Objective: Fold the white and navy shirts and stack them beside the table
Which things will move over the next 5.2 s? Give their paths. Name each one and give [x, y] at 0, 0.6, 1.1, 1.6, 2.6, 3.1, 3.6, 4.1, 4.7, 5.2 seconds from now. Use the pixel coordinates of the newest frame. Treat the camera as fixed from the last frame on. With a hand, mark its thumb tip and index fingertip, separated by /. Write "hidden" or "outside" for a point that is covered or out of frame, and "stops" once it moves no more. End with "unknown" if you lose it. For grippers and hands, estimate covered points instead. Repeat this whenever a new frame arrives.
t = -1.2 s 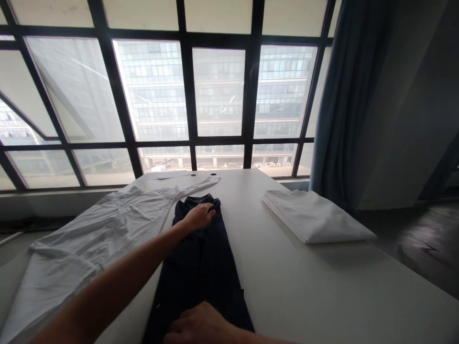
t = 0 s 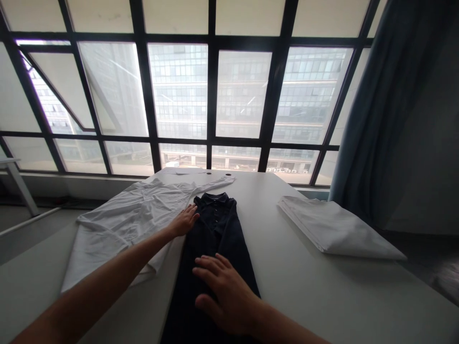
navy shirt: [214, 250] [213, 269] [208, 275] [214, 256] [208, 257] [208, 261] [212, 264] [214, 256] [211, 261] [211, 266]
left hand: [198, 215]/[199, 208] [176, 294]/[198, 267] [181, 299]/[203, 307] unknown
right hand: [195, 300]/[190, 270] [249, 286]/[234, 247] [245, 319]/[230, 324] [241, 228]/[240, 239] [211, 261]/[210, 241] [212, 290]/[222, 258] [207, 242]/[210, 227] [223, 224]/[229, 216] [217, 248]/[225, 234] [240, 249]/[252, 252]

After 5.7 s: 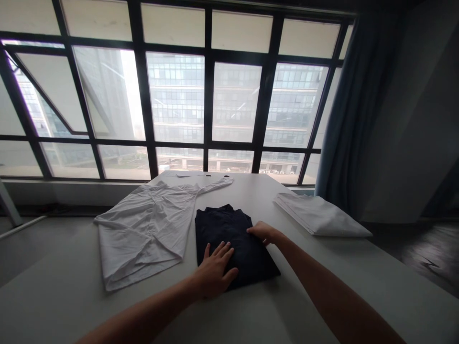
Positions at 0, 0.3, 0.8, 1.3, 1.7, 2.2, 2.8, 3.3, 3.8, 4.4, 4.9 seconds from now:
navy shirt: [234, 245] [241, 244] [273, 224] [300, 197] [319, 209] [318, 213] stops
white long-sleeved button shirt: [148, 224] [148, 224] [148, 224] [148, 224] [148, 224] [149, 221] [151, 225] [189, 243] [206, 260] [220, 255] [219, 243]
left hand: [239, 269]/[237, 249] [213, 247]/[214, 236] [212, 247]/[210, 236] [212, 247]/[211, 236] [212, 247]/[210, 236] [190, 233]/[186, 226] [198, 242]/[197, 245] [212, 249]/[215, 250] [179, 245]/[179, 233] [174, 256]/[178, 230] [181, 224]/[181, 217]
right hand: [245, 232]/[249, 235] [256, 226]/[257, 226] [276, 197]/[277, 194] [304, 170]/[308, 168] [289, 205]/[295, 203] [259, 232]/[259, 230] [260, 230]/[259, 227] [253, 233]/[241, 226] [265, 224]/[265, 226] [261, 243]/[261, 232] [257, 225]/[257, 219]

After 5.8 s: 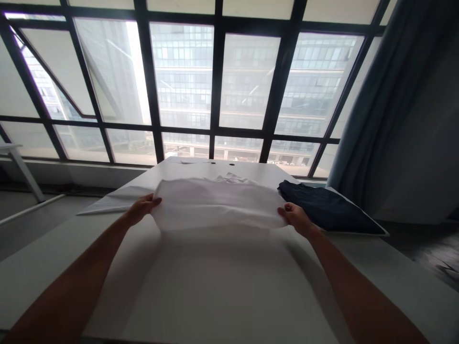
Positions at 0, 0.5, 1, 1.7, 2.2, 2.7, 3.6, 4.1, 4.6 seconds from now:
white long-sleeved button shirt: [219, 204] [218, 210] [221, 241] stops
right hand: [276, 207]/[283, 209] [272, 205]/[272, 210] [297, 199]/[289, 209] [275, 249]/[266, 234] [220, 231]/[226, 232] [219, 232]/[222, 234] [224, 225]/[223, 229] [222, 223]/[220, 228] [218, 223]/[220, 228]

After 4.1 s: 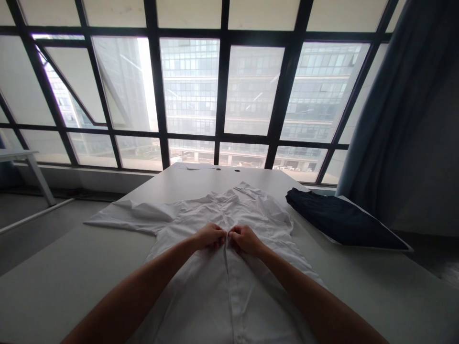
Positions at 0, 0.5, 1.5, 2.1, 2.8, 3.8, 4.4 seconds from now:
left hand: [229, 234]/[224, 240] [231, 234]/[225, 241] [226, 231]/[225, 236] [225, 232]/[224, 234] [225, 231]/[223, 235] [222, 251]/[218, 253] [224, 244]/[221, 245]
right hand: [230, 234]/[228, 239] [226, 233]/[228, 239] [230, 233]/[231, 238] [230, 235]/[231, 239] [230, 235]/[230, 238] [230, 270]/[240, 278] [233, 239]/[234, 246]

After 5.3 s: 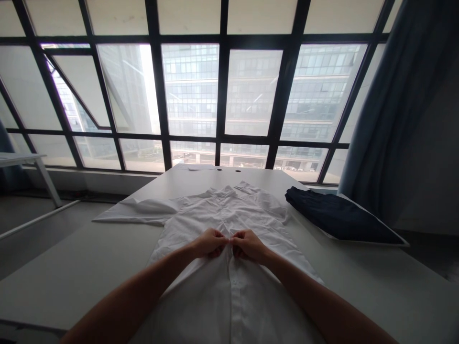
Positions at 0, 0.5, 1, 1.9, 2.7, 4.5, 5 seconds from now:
white long-sleeved button shirt: [231, 256] [231, 256] [230, 256] [229, 257] [224, 264] [225, 245] [224, 243]
left hand: [234, 240]/[224, 247] [233, 243]/[226, 249] [233, 240]/[226, 249] [225, 243]/[224, 241] [220, 247]/[220, 243] [197, 219]/[196, 211] [197, 220]/[196, 211]
right hand: [229, 240]/[230, 244] [229, 245]/[229, 244] [227, 245]/[230, 246] [228, 242]/[233, 249] [242, 247]/[250, 248] [306, 199]/[312, 195] [316, 195]/[320, 192]

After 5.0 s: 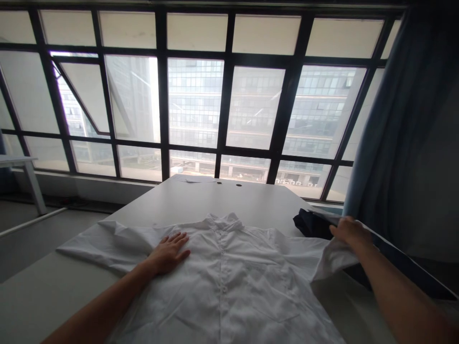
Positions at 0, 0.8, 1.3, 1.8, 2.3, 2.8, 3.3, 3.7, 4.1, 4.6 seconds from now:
white long-sleeved button shirt: [222, 282] [225, 295] [226, 288] [225, 278] [223, 276] [223, 273] [224, 293] [224, 303] [225, 312] [226, 316]
left hand: [190, 251]/[190, 237] [191, 259]/[188, 243] [208, 232]/[206, 228] [206, 228]/[209, 212] [210, 225]/[216, 209] [209, 225]/[219, 211] [226, 221]/[215, 225] [223, 228]/[217, 234] [222, 257]/[216, 265] [222, 254]/[217, 261]
right hand: [332, 224]/[335, 219] [249, 251]/[253, 236] [239, 239]/[240, 231] [231, 237]/[230, 231] [235, 232]/[234, 212] [237, 221]/[235, 219] [240, 245]/[247, 256] [243, 240]/[250, 252] [244, 237]/[253, 234] [230, 247]/[225, 248]

